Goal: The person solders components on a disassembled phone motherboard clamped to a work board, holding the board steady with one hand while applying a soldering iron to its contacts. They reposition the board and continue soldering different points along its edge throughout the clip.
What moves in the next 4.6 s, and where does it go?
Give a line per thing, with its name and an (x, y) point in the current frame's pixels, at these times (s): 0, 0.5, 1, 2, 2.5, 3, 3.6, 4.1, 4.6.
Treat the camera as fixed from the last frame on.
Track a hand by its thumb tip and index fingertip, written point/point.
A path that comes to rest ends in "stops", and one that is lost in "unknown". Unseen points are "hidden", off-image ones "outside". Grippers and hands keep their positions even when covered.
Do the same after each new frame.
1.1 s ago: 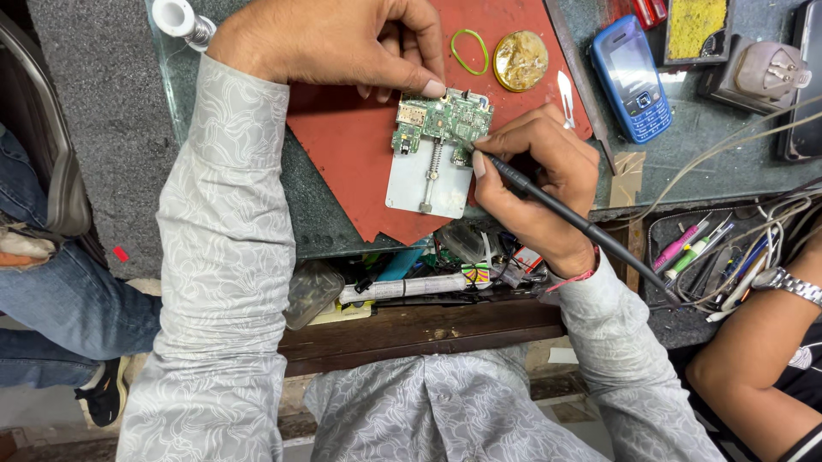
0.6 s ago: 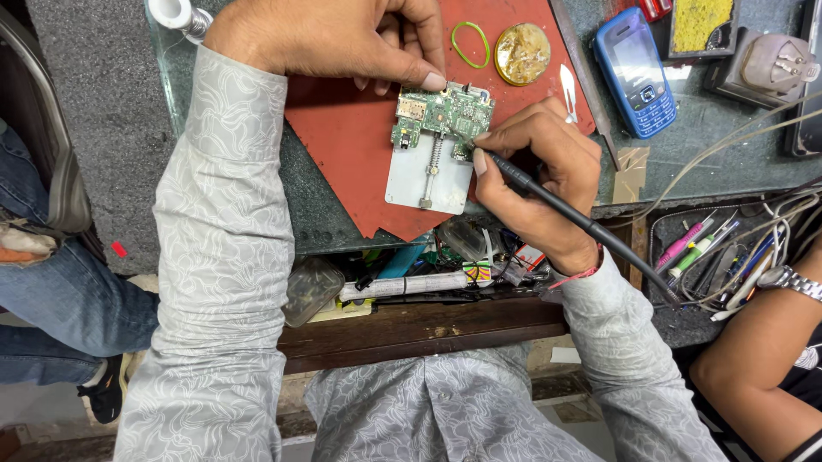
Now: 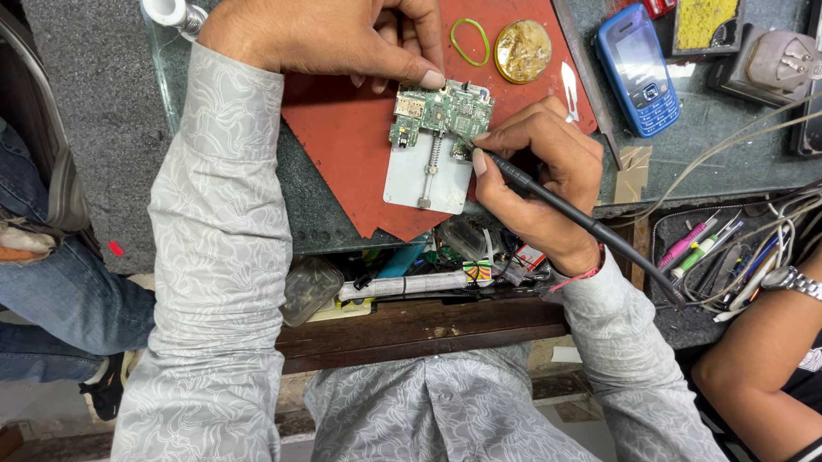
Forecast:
black soldering iron: (546, 196) (545, 196) (543, 195) (542, 198) (549, 199) (547, 198) (550, 197) (586, 170) (640, 138)
left hand: (434, 78)/(433, 71) (435, 78)/(434, 72) (435, 81)/(434, 74) (434, 81)/(433, 74) (435, 81)/(433, 73) (435, 79)/(431, 75) (434, 81)/(430, 72) (431, 90)/(431, 73) (440, 156)/(410, 79)
right hand: (477, 158)/(490, 147) (475, 157)/(488, 146) (476, 157)/(490, 148) (474, 161)/(489, 150) (486, 160)/(500, 151) (484, 161)/(497, 150) (490, 158)/(504, 150) (537, 115)/(547, 105) (621, 103)/(572, 82)

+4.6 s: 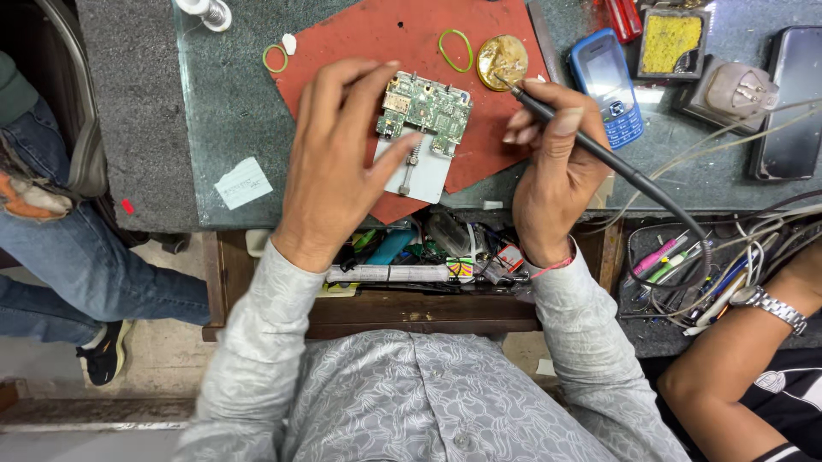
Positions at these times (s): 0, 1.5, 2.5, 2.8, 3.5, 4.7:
black soldering iron: (584, 141) (516, 181) (503, 178) stops
left hand: (415, 144)/(391, 74) (417, 179)/(424, 73) stops
right hand: (567, 109)/(532, 89) (465, 145)/(468, 128) (462, 150)/(468, 130) (461, 148)/(467, 130) (464, 145)/(468, 127) (453, 147)/(458, 130)

